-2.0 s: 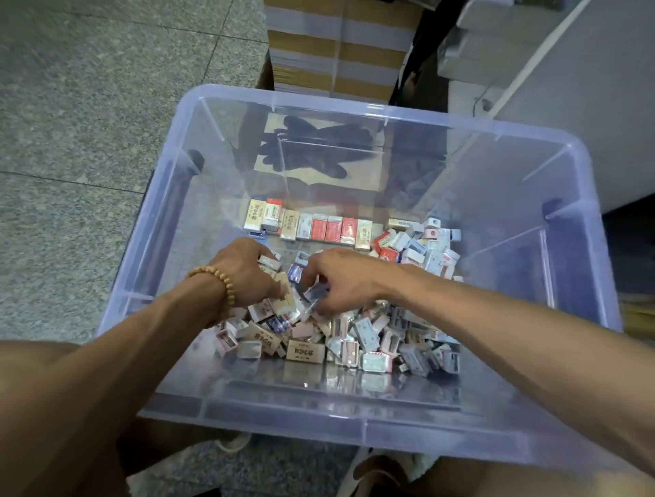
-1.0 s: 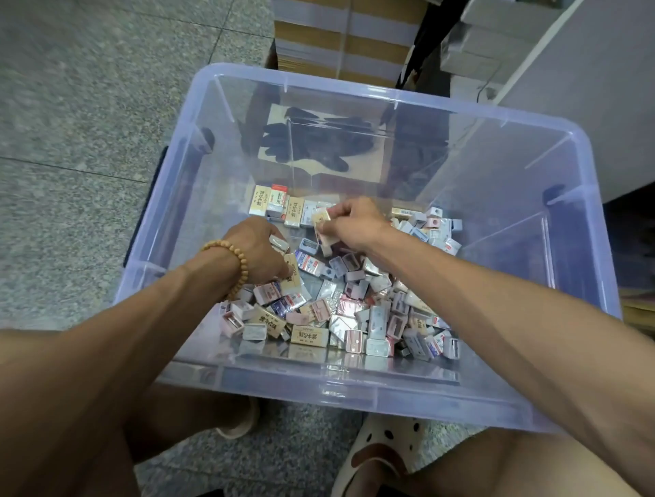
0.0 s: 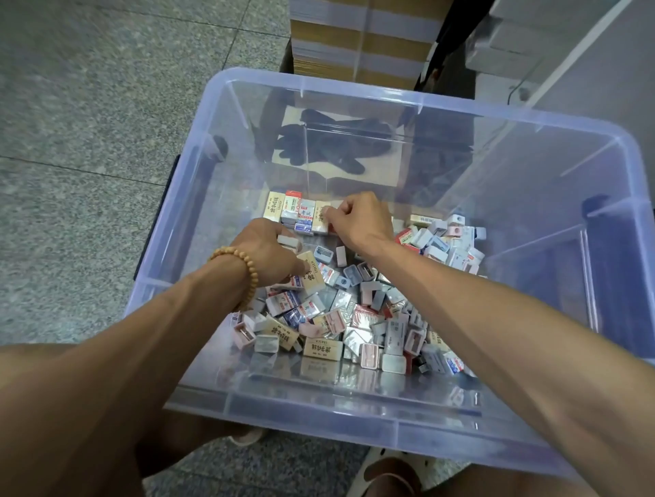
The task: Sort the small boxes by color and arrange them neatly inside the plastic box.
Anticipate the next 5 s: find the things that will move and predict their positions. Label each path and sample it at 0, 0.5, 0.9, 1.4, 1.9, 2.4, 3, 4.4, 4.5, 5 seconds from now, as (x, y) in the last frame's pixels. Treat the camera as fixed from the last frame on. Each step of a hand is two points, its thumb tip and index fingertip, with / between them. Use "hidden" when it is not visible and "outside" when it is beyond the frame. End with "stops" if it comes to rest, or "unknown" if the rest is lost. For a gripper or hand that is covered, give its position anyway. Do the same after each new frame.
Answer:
beige eraser box: (310, 273) (351, 229) (338, 216) stops
white eraser box with red end: (288, 242) (296, 226) (324, 248) (340, 223) (337, 225) (353, 219) stops
red and white eraser box: hidden hidden hidden hidden hidden (405, 265) (412, 255) (396, 228) (387, 224) (387, 225)
white eraser box: hidden hidden hidden hidden hidden (386, 273) (391, 265) (371, 224) stops
left hand: (311, 268)/(297, 245) (322, 243)/(316, 240) (325, 226)/(321, 234) (343, 223)/(345, 208) (321, 230)/(333, 216) (389, 280)/(391, 260) (380, 282)/(387, 262) (371, 232)/(364, 217) (368, 233)/(364, 218) (363, 232)/(360, 220)
right hand: (328, 210)/(340, 232) (359, 235)/(358, 241) (342, 220)/(340, 228) (357, 218)/(364, 233) (360, 226)/(356, 221) (412, 292)/(400, 264) (411, 265)/(409, 247) (398, 223)/(402, 235) (387, 218)/(391, 232) (409, 258)/(407, 239)

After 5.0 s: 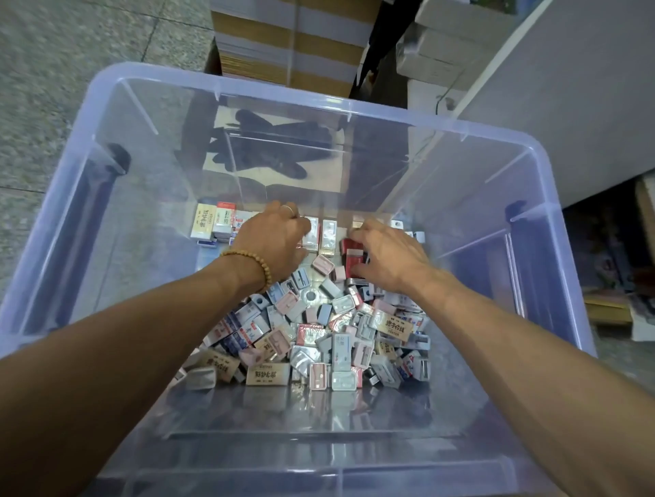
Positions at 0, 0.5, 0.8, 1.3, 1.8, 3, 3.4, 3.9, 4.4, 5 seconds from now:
red eraser box: (353, 256) (352, 266) (338, 277) (341, 303) (340, 299) (334, 277) (336, 274) (339, 252) (319, 229) (195, 211)
red eraser box: hidden hidden (344, 280) (341, 306) (336, 305) (332, 281) (333, 279) (330, 258) (316, 240) (220, 214)
beige eraser box: (268, 374) (268, 374) (268, 374) (268, 374) (268, 374) (268, 374) (292, 362) (304, 280) (232, 248) (209, 255)
beige eraser box: hidden hidden hidden (285, 347) (285, 347) (281, 358) (288, 345) (290, 279) (211, 256) (173, 265)
blue and white eraser box: hidden hidden hidden hidden hidden hidden hidden hidden (240, 278) (218, 288)
left hand: (305, 244)/(301, 231) (291, 319)/(307, 284) (288, 339)/(310, 302) (269, 369)/(301, 323) (258, 379)/(285, 324) (263, 384)/(273, 361) (278, 372)/(276, 363) (304, 295)/(293, 303) (243, 262)/(239, 266) (221, 266)/(217, 273)
right hand: (354, 267)/(351, 248) (352, 271)/(355, 265) (332, 282)/(338, 281) (332, 313)/(334, 303) (329, 310)/(331, 300) (325, 285)/(323, 283) (321, 281)/(322, 275) (321, 260)/(329, 262) (308, 242)/(306, 233) (206, 223)/(214, 227)

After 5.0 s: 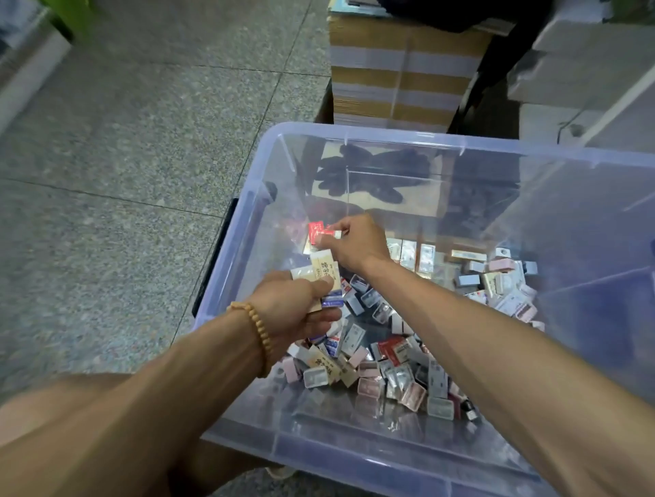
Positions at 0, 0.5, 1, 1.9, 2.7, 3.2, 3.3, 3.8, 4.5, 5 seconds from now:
red eraser box: (330, 235) (348, 240) (349, 240) (349, 240) hidden hidden hidden hidden hidden hidden
beige eraser box: (325, 270) (326, 265) (352, 265) (329, 236) stops
beige eraser box: (304, 275) (304, 270) (312, 267) (319, 266) (346, 269) (364, 248) stops
blue and white eraser box: (332, 298) (332, 292) (335, 275) (341, 275) (348, 245) stops
beige eraser box: (491, 361) (491, 361) (491, 361) (491, 361) (491, 361) hidden hidden hidden (480, 340) (458, 337)
left hand: (333, 279)/(330, 285) (332, 277)/(327, 281) (336, 279)/(338, 278) (336, 280)/(338, 277) (349, 272)/(340, 267) (333, 249)/(343, 233) (334, 248)/(342, 229) (335, 247)/(338, 226) (431, 379)/(442, 328) (395, 384)/(424, 335)
right hand: (317, 242)/(323, 246) (354, 242)/(367, 257) (342, 256)/(340, 265) (348, 252)/(350, 271) (353, 249)/(353, 261) (368, 238)/(372, 253) (366, 244)/(376, 247) (360, 259)/(367, 247) (485, 358)/(468, 329) (463, 357)/(444, 324)

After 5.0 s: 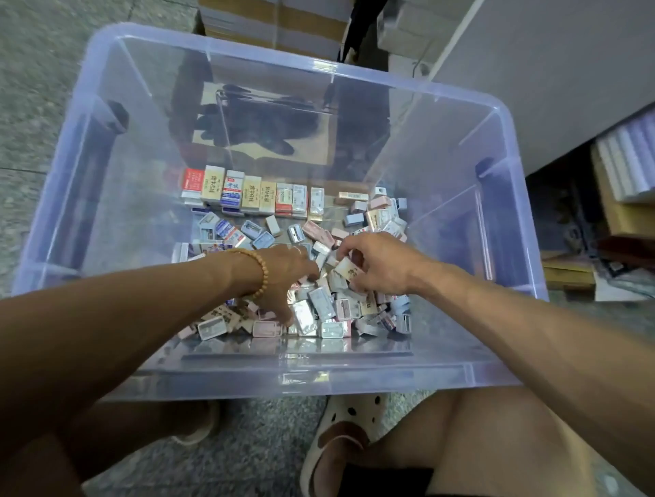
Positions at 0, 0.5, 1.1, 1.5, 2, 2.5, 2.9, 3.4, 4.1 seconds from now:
beige eraser box: (349, 271) (352, 266) (334, 269) hidden hidden hidden hidden (331, 261) hidden
white eraser box with red end: hidden hidden hidden hidden hidden (327, 272) (323, 262) (319, 236) (329, 239)
blue and white eraser box: hidden hidden hidden hidden hidden hidden (267, 269) (266, 254) (267, 248)
white eraser box: hidden hidden hidden hidden hidden (239, 267) (261, 249) (270, 240) (278, 224)
left hand: (296, 321)/(321, 273) (315, 309)/(326, 261) (262, 312)/(299, 270) (221, 332)/(275, 267) (214, 329)/(258, 280) (238, 272)/(250, 272) (262, 266)/(270, 256) (271, 236)/(282, 231) (275, 221)/(276, 222)
right hand: (353, 285)/(336, 259) (360, 281)/(336, 245) (336, 286)/(333, 267) (331, 297)/(334, 292) (326, 289)/(333, 281) (321, 284)/(324, 275) (314, 273)/(322, 269) (304, 247)/(302, 232) (305, 248)/(312, 247)

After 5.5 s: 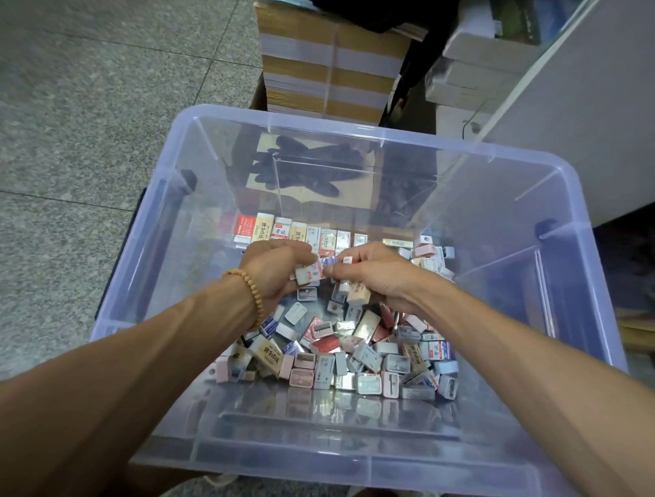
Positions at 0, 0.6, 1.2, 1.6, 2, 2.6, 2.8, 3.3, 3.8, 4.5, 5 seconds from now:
beige eraser box: (357, 292) (338, 257) (359, 258) (351, 251) (338, 246) (327, 242) stops
white eraser box with red end: hidden (351, 236) (340, 237) (332, 238) (318, 238) (311, 237) stops
blue and white eraser box: (315, 271) (327, 242) (328, 246) hidden hidden hidden hidden hidden hidden hidden hidden
white eraser box: hidden (297, 253) (304, 241) hidden hidden hidden hidden hidden hidden (296, 232) (296, 232)
red eraser box: hidden hidden (386, 311) (386, 311) (386, 311) (386, 311) (386, 311) (386, 311) (384, 311) (374, 323) (374, 331)
left hand: (312, 263)/(312, 254) (292, 251)/(295, 242) (291, 217)/(281, 211) (321, 246)/(323, 238) (310, 233)/(290, 247) (309, 250)/(311, 225) (298, 244)/(312, 224) (296, 243)/(312, 220) (345, 249)/(335, 234) (321, 367)/(339, 330) (318, 370)/(343, 333)
right hand: (322, 275)/(326, 278) (325, 239)/(342, 245) (354, 248)/(354, 246) (342, 242)/(345, 242) (340, 249)/(347, 243) (332, 238)/(340, 243) (326, 267)/(331, 240) (323, 256)/(326, 231) (391, 314)/(391, 308) (383, 349)/(362, 315) (377, 361)/(361, 333)

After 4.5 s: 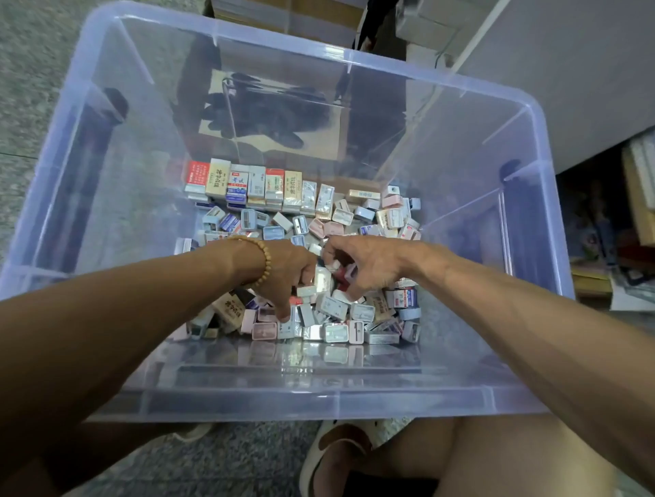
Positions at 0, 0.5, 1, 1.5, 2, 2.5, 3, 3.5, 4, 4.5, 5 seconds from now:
red eraser box: (342, 275) (342, 282) (344, 279) (343, 236) (337, 222) (356, 188) (334, 190) (357, 197) (337, 180) (351, 204) (336, 200)
red eraser box: hidden hidden hidden (343, 276) (340, 259) (351, 222) (329, 218) (349, 219) (324, 206) (303, 203) (283, 197)
blue and white eraser box: hidden hidden hidden (326, 262) (322, 235) (332, 192) (310, 190) stops
white eraser box: hidden hidden (297, 288) (294, 256) (307, 253) (285, 239) (287, 237) (295, 236) (316, 236) (295, 231) (275, 226)
left hand: (288, 321)/(306, 283) (285, 323)/(310, 287) (295, 314)/(306, 290) (299, 278)/(305, 257) (303, 238)/(306, 241) (281, 221)/(283, 228) (285, 216)/(287, 221) (292, 216)/(295, 218) (323, 215)/(320, 222) (300, 212)/(295, 217) (282, 204)/(276, 213)
right hand: (351, 300)/(329, 268) (345, 312)/(329, 285) (338, 313)/(338, 292) (329, 256)/(316, 236) (332, 250)/(319, 228) (341, 206)/(339, 189) (312, 198)/(320, 203) (345, 214)/(345, 212) (323, 196)/(321, 188) (346, 204)/(349, 212) (336, 192)/(342, 191)

